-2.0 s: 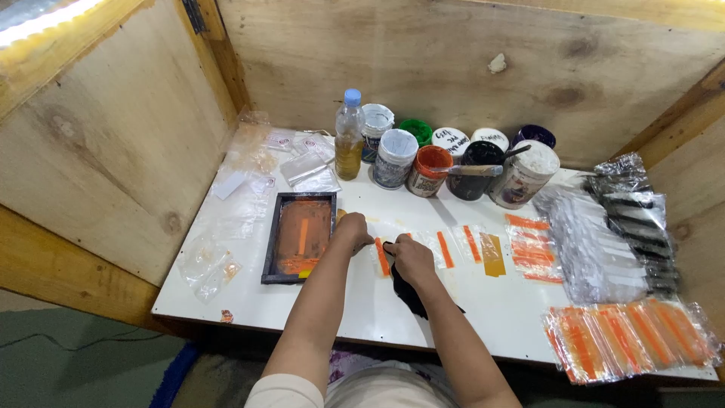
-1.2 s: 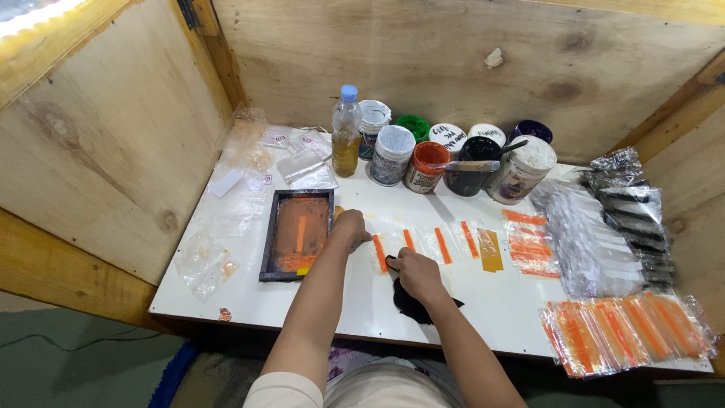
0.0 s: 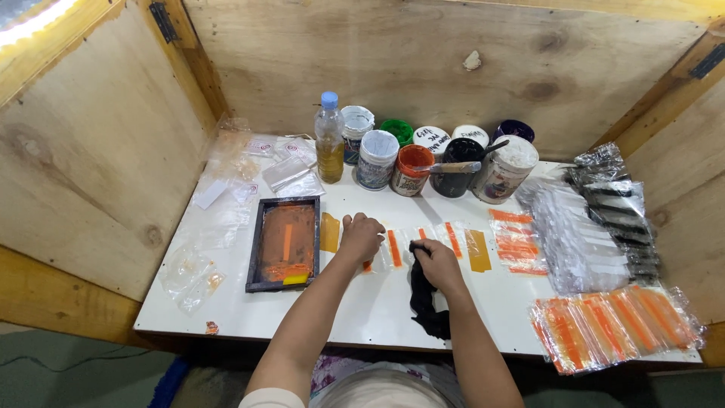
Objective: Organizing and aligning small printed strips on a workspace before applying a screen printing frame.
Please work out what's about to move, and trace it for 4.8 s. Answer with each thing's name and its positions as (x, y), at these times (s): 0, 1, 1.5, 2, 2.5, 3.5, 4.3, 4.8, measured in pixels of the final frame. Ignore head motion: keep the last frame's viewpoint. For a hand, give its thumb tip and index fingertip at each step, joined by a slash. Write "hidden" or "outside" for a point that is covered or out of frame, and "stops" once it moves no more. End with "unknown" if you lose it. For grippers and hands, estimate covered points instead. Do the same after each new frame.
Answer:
clear plastic strip with four orange stripes: (409, 246) (412, 249) (404, 255) (377, 245) (392, 236) stops
black cloth rag: (424, 299) (441, 324) (459, 322) (462, 311) (461, 309) (463, 235) stops
left hand: (380, 237)/(382, 234) (396, 232)/(398, 230) (381, 247)/(382, 246) (357, 243)/(355, 241) (379, 242)/(374, 241) (402, 288)/(397, 267) (412, 291)/(402, 268) (416, 295)/(404, 267)
right hand: (416, 251)/(411, 244) (421, 305)/(422, 304) (448, 299)/(449, 296) (462, 267)/(461, 259) (445, 270)/(441, 269) (418, 259)/(412, 251) (414, 262)/(405, 260) (409, 262)/(400, 260)

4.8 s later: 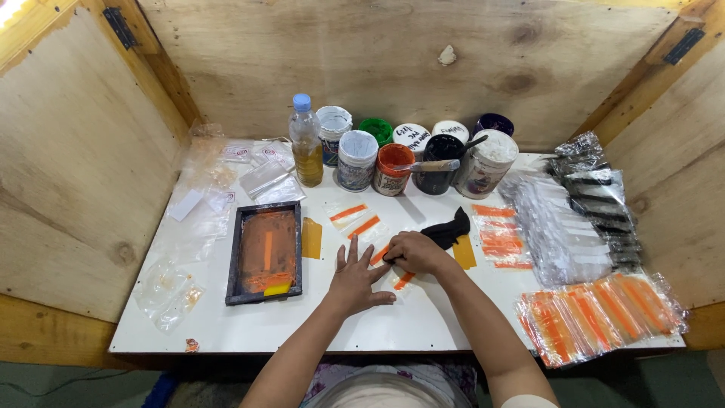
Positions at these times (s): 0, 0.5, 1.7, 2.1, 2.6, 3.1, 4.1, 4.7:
black cloth rag: (443, 233) (442, 233) (453, 227) (454, 229) (449, 234) (452, 231) stops
right hand: (395, 263)/(386, 261) (394, 264)/(386, 264) (413, 250)/(405, 247) (411, 250)/(402, 247) (399, 258)/(391, 257) (407, 251)/(399, 250) (417, 243)/(408, 242) (406, 224)/(395, 225)

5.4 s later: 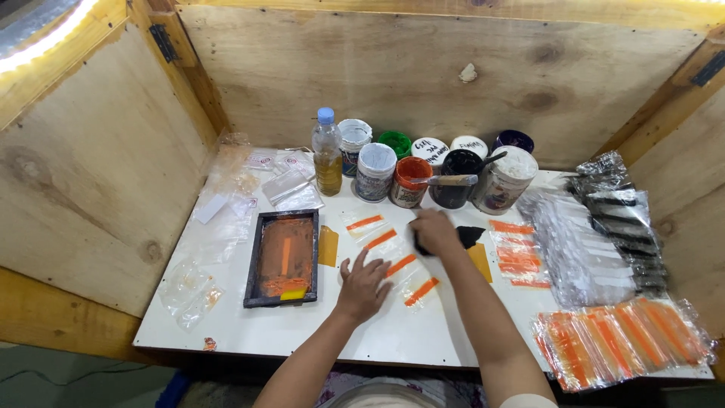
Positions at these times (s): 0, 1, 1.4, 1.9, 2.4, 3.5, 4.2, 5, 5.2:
clear plastic strip with four orange stripes: (390, 252) (380, 258) (379, 257) (398, 263) (411, 262) (407, 268) (404, 267) (484, 278) (524, 284)
black cloth rag: (459, 237) (450, 225) stops
left hand: (390, 283)/(390, 266) (358, 258)/(361, 251) (353, 256)/(357, 249) (354, 216)/(351, 211) (366, 222)/(364, 223) (352, 249)/(347, 250) (350, 247)/(344, 247) (421, 262)/(420, 259) (468, 269)/(465, 267)
right hand: (417, 228)/(410, 229) (423, 274)/(426, 277) (407, 282)/(410, 282) (424, 280)/(428, 279) (438, 269)/(444, 260) (460, 268)/(458, 249) (462, 277)/(462, 253) (558, 290)/(563, 264) (604, 292)/(608, 266)

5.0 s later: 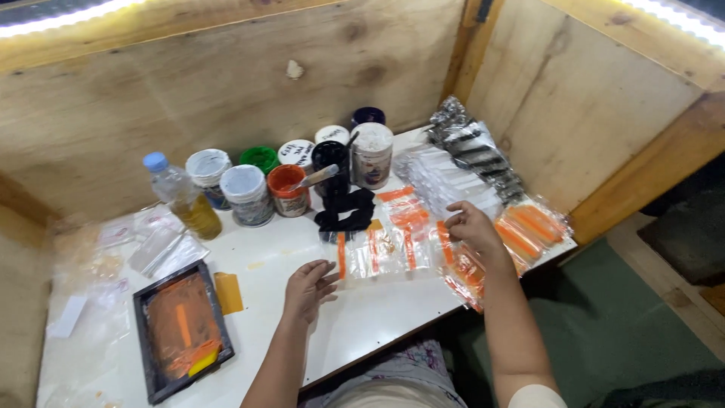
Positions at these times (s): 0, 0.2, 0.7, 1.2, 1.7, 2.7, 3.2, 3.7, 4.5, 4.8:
clear plastic strip with four orange stripes: (392, 252) (427, 241) (480, 193) stops
black cloth rag: (344, 212) (344, 212) (344, 212) (344, 212) (344, 212) (332, 224) (328, 232) (324, 237) (295, 250) (335, 246)
left hand: (327, 266)/(327, 264) (373, 252)/(371, 251) (433, 223)/(429, 223) (438, 228)/(437, 228) (397, 232)/(394, 229) (307, 272)/(300, 257) (305, 262)/(308, 283) (285, 265)/(279, 257) (298, 275)/(282, 267) (334, 272)/(329, 257)
right hand: (453, 233)/(448, 209) (485, 219)/(480, 197) (528, 168)/(520, 151) (523, 167)/(515, 155) (516, 170)/(512, 155) (327, 261)/(317, 258) (316, 263)/(317, 266) (319, 248)/(321, 232) (294, 268)/(297, 249) (346, 267)/(337, 261)

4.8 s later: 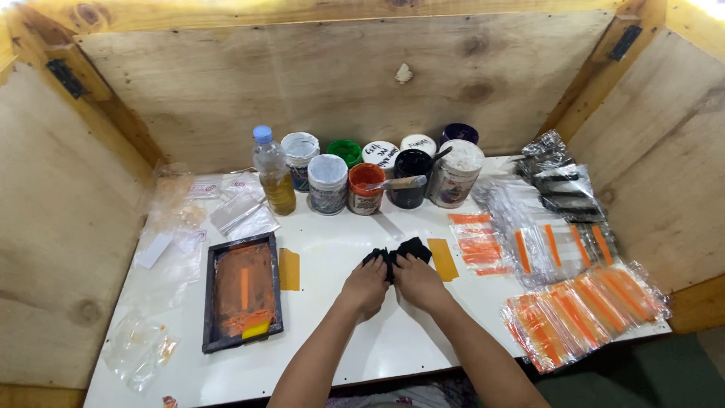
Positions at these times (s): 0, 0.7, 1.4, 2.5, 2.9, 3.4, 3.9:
black cloth rag: (395, 255) (396, 223) (407, 285) (340, 257) (384, 230) (420, 248) (435, 292)
left hand: (388, 280)/(385, 264) (386, 240)/(386, 226) (394, 315)/(397, 293) (345, 288)/(338, 267) (378, 251)/(375, 234) (407, 268)/(414, 251) (414, 311)/(427, 296)
right hand: (399, 279)/(391, 270) (402, 229)/(399, 221) (399, 308)/(401, 290) (347, 267)/(338, 257) (387, 237)/(383, 224) (413, 265)/(419, 247) (414, 314)/(432, 284)

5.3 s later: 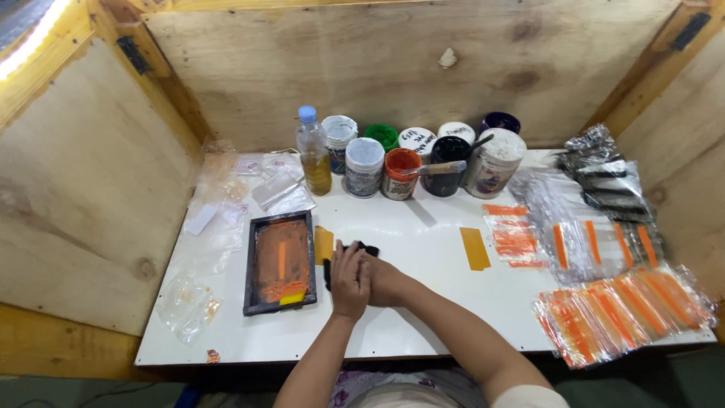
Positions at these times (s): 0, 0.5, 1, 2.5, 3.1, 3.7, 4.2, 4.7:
black cloth rag: (349, 258) (348, 224) (347, 211) (418, 233) (420, 204) (354, 207) (344, 206) (362, 265)
left hand: (368, 262)/(365, 251) (375, 256)/(362, 239) (370, 253)/(351, 234) (422, 260)/(416, 243) (420, 222)/(418, 211) (345, 228)/(350, 212) (344, 232)/(343, 214) (368, 295)/(365, 272)
right hand: (342, 284)/(344, 285) (349, 243)/(340, 230) (341, 224)/(337, 210) (429, 248)/(418, 239) (430, 219)/(420, 206) (363, 230)/(354, 211) (361, 224)/(346, 214) (383, 285)/(367, 276)

